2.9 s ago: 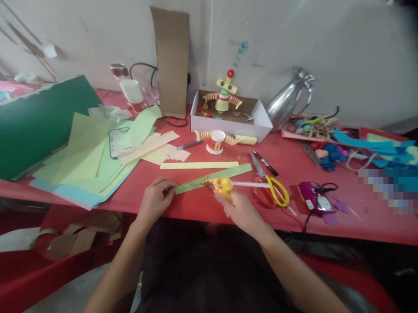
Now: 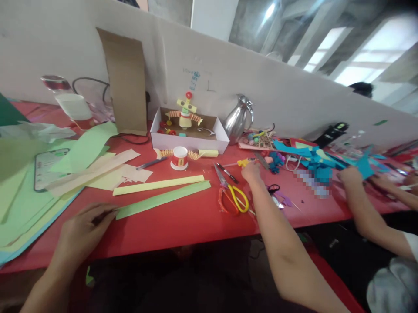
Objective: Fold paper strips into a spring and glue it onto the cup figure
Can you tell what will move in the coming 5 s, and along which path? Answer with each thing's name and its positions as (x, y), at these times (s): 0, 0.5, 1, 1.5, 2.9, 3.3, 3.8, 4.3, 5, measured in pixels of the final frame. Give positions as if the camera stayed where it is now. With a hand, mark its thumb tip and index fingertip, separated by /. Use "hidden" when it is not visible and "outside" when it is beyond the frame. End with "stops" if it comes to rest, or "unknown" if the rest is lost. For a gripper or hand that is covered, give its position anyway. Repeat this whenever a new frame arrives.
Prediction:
left hand: (118, 212)/(118, 210) (141, 218)/(153, 205) (159, 210)/(167, 203) (175, 219)/(169, 204) (141, 218)/(138, 211) (175, 211)/(173, 201) (139, 214)/(141, 203) (142, 214)/(144, 205) (127, 206)/(133, 204)

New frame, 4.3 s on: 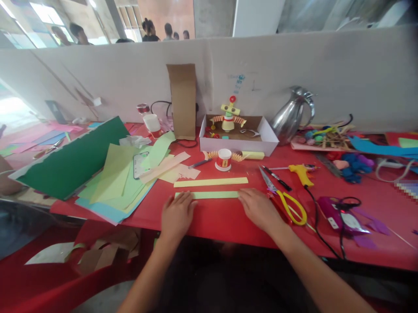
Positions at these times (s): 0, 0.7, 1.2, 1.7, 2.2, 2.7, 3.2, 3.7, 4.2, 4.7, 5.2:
yellow hot glue gun: (300, 171) (300, 171) (300, 171) (300, 171) (300, 171) (301, 168) (287, 178) (266, 195) (249, 192) (267, 187) (266, 189)
left hand: (193, 202)/(194, 195) (183, 194)/(186, 193) (208, 198)/(213, 198) (173, 198)/(178, 195) (189, 194)/(192, 194) (185, 195)/(185, 191) (187, 198)/(189, 190) (189, 200)/(195, 199) (190, 200)/(195, 197) stops
right hand: (242, 197)/(237, 196) (243, 192)/(237, 191) (224, 195)/(222, 198) (256, 188)/(251, 189) (262, 184)/(257, 187) (294, 175)/(295, 171) unknown

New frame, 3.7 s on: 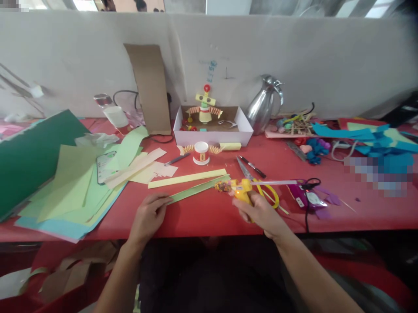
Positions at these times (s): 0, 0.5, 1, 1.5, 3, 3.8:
yellow hot glue gun: (239, 188) (223, 187) (241, 179) (240, 181) (187, 207) (173, 212)
left hand: (164, 202)/(172, 200) (165, 202)/(171, 198) (165, 203)/(171, 199) (168, 204)/(171, 201) (149, 207)/(153, 203) (146, 208)/(150, 197)
right hand: (233, 200)/(232, 197) (220, 194)/(222, 200) (235, 184)/(236, 187) (235, 187)/(235, 189) (191, 214)/(194, 214) (173, 219)/(178, 227)

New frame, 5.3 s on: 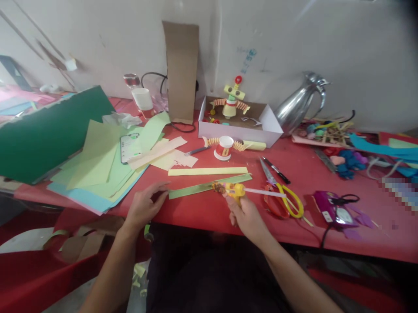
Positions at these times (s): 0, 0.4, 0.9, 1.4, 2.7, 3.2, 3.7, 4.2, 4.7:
yellow hot glue gun: (234, 190) (236, 190) (252, 184) (272, 182) (306, 166) stops
left hand: (167, 192)/(169, 187) (167, 192)/(168, 187) (166, 192)/(166, 186) (166, 192)/(166, 186) (210, 192)/(214, 180) (222, 199)/(219, 186) (194, 195)/(189, 188) (204, 174)/(199, 171) (217, 191)/(223, 183)
right hand: (223, 197)/(224, 207) (227, 195)/(228, 205) (246, 189)/(245, 195) (264, 186)/(262, 189) (230, 182)/(226, 181) (230, 193)/(225, 186) (240, 189)/(238, 186) (227, 193)/(225, 188) (230, 194)/(222, 187)

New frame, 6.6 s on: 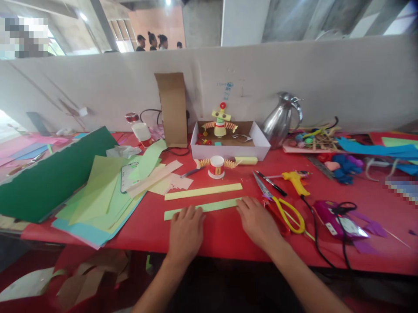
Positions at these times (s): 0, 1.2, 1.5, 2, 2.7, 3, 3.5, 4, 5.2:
green paper strip: (208, 207) (207, 208) (207, 205) (207, 207) (184, 204) (168, 201) (165, 202) (166, 203) (184, 205)
black marker pen: (272, 183) (272, 183) (272, 183) (272, 183) (272, 183) (269, 176) (261, 142) (272, 118) (257, 180)
left hand: (200, 215)/(201, 210) (183, 213)/(182, 212) (189, 210)/(191, 205) (170, 210)/(166, 217) (203, 202)/(204, 201) (192, 198)/(188, 196) (193, 202)/(189, 199) (194, 202)/(191, 201) (193, 202)/(192, 202)
right hand: (240, 207)/(236, 203) (242, 195)/(238, 193) (236, 200)/(234, 201) (248, 199)/(248, 202) (233, 209)/(232, 210) (274, 183)/(273, 182) (270, 154)/(268, 157) (259, 122)/(256, 124) (224, 222)/(226, 233)

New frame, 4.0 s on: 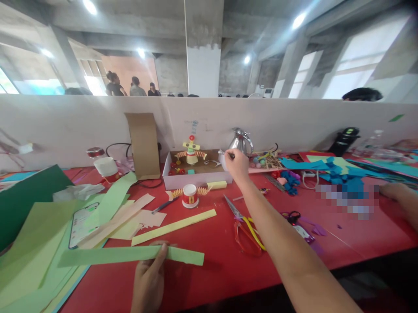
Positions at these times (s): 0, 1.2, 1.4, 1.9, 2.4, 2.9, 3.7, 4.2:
green paper strip: (134, 254) (156, 252) (171, 255) (156, 247) (123, 258) (139, 246) (166, 197) (156, 203)
yellow paper strip: (176, 225) (176, 225) (176, 225) (176, 225) (177, 226) (169, 230) (170, 268) (173, 286)
black marker pen: (229, 155) (223, 210) stops
left hand: (168, 245)/(165, 243) (167, 245)/(166, 245) (136, 240)/(136, 240) (155, 238)/(156, 232) (153, 244)/(150, 244) (167, 244)/(163, 240) (183, 206)/(181, 204) (193, 215)/(193, 217)
right hand: (221, 157)/(220, 158) (202, 262)/(204, 276) (214, 260)/(219, 272) (206, 231)/(208, 240) (219, 220)/(210, 218) (205, 226)/(203, 227) (192, 232)/(193, 227) (193, 216)/(194, 212)

